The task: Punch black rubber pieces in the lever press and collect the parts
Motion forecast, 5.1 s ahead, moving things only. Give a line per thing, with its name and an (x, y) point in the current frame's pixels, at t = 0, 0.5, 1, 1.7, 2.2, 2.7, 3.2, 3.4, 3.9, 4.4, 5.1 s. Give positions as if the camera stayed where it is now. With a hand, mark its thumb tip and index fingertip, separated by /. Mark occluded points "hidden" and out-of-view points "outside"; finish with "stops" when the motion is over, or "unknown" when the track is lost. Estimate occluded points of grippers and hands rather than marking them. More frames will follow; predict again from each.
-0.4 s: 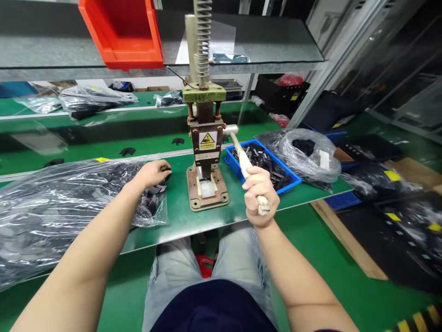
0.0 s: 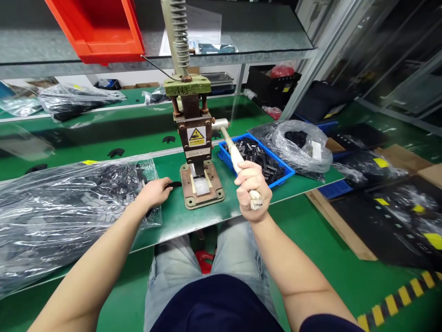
curved black rubber piece: (173, 184) (188, 172) (196, 174) stops
curved black rubber piece: hidden hidden hidden hidden (151, 186) (155, 177) (184, 177) (188, 177) stops
left hand: (171, 188)/(172, 186) (194, 175)/(186, 179) (200, 175)/(193, 176) (191, 178)/(191, 177) (146, 193)/(151, 184) (158, 183)/(158, 178) (190, 181)/(186, 183) (193, 177)/(187, 181) stops

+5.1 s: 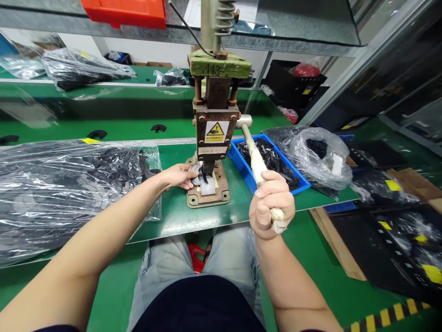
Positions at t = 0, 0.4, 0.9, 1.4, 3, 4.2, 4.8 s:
tape-wrapped press lever: (259, 166) (257, 166) (309, 86) (310, 106) stops
curved black rubber piece: (205, 176) (205, 176) (202, 176) (204, 216) (210, 219) hidden hidden
curved black rubber piece: (195, 173) (195, 174) (195, 178) (191, 214) (204, 221) hidden hidden
left hand: (203, 175)/(194, 175) (203, 177)/(197, 175) (203, 174)/(193, 177) (199, 210)/(188, 214) (207, 212)/(196, 214) (203, 226)/(197, 231) (204, 230)/(199, 233)
right hand: (259, 204)/(260, 206) (259, 202)/(260, 207) (315, 117)/(343, 70) (200, 214)/(202, 207) (209, 225)/(210, 221) unknown

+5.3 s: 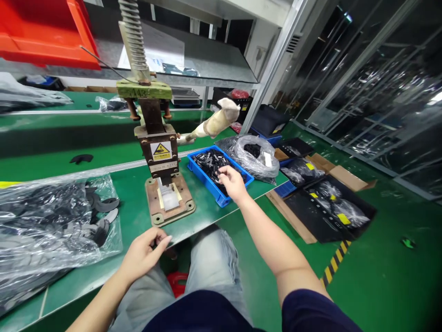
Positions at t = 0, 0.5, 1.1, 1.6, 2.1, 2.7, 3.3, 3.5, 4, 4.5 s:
tape-wrapped press lever: (207, 128) (207, 128) (207, 128) (207, 128) (207, 128) (202, 149) (199, 168) stops
small black plastic clip: (220, 174) (179, 229) (176, 235) (175, 243) (160, 195) (166, 187) hidden hidden hidden hidden
curved black rubber piece: hidden hidden hidden hidden hidden hidden (106, 198) (106, 202) (121, 198) (140, 192)
left hand: (170, 238)/(165, 244) (174, 240)/(177, 227) (171, 245)/(174, 234) (177, 248)/(172, 248) (159, 198)/(156, 199) (163, 190)/(165, 192) (104, 205)/(112, 193) (104, 210)/(109, 200) (117, 199)/(119, 193) (147, 191)/(138, 195)
right hand: (220, 175)/(215, 174) (184, 227)/(184, 227) (182, 230)/(183, 232) (175, 241)/(176, 244) (206, 164)/(211, 146) (205, 151)/(209, 162) (204, 197)/(205, 202) stops

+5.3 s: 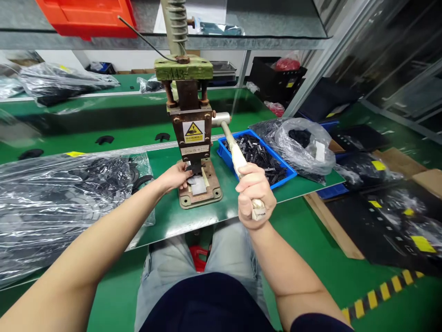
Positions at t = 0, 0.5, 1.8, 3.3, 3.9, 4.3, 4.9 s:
curved black rubber piece: hidden hidden (170, 187) (186, 172) stops
left hand: (198, 173)/(190, 172) (158, 163)/(158, 161) (169, 184)/(165, 182) (192, 173)/(182, 175) (193, 174)/(181, 176) (194, 175)/(185, 176) (193, 176)/(187, 177)

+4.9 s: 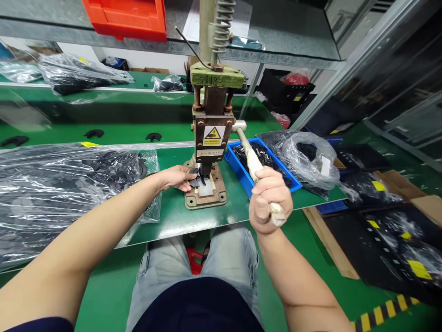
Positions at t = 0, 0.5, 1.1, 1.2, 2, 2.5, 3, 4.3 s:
tape-wrapped press lever: (255, 164) (292, 113) stops
curved black rubber piece: (202, 177) (199, 183) (215, 219) (215, 222) (213, 214) (220, 201) hidden hidden
curved black rubber piece: (194, 176) (190, 187) (199, 221) (201, 221) (205, 219) (217, 204) hidden hidden
left hand: (201, 178)/(194, 179) (198, 183)/(188, 186) (211, 218)/(200, 221) (212, 218)/(202, 221) (210, 211)/(196, 213) (199, 210)/(195, 214) (188, 224)/(186, 229) (189, 226)/(185, 227)
right hand: (260, 199)/(258, 201) (256, 164)/(258, 147) (207, 218)/(208, 217) (207, 219)/(209, 219) (212, 221)/(211, 219) (228, 194)/(225, 195) (241, 124)/(240, 120) (272, 173)/(270, 172)

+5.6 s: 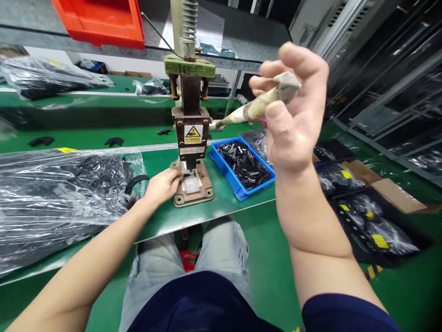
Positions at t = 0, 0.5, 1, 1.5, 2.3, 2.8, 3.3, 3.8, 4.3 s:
tape-wrapped press lever: (249, 112) (235, 148) (229, 158) stops
curved black rubber piece: hidden hidden (141, 171) (150, 168) (186, 170) stops
curved black rubber piece: hidden hidden hidden hidden hidden hidden (131, 198) (135, 193) (137, 191)
left hand: (180, 178)/(182, 177) (184, 176)/(188, 176) (146, 175)/(145, 169) (155, 171)/(148, 174) (191, 173)/(181, 175) (192, 175)/(187, 174) (133, 198)/(123, 196) (133, 191)/(129, 191) (135, 187)/(132, 182)
right hand: (289, 113)/(271, 63) (234, 177)/(237, 176) (229, 191)/(230, 189) stops

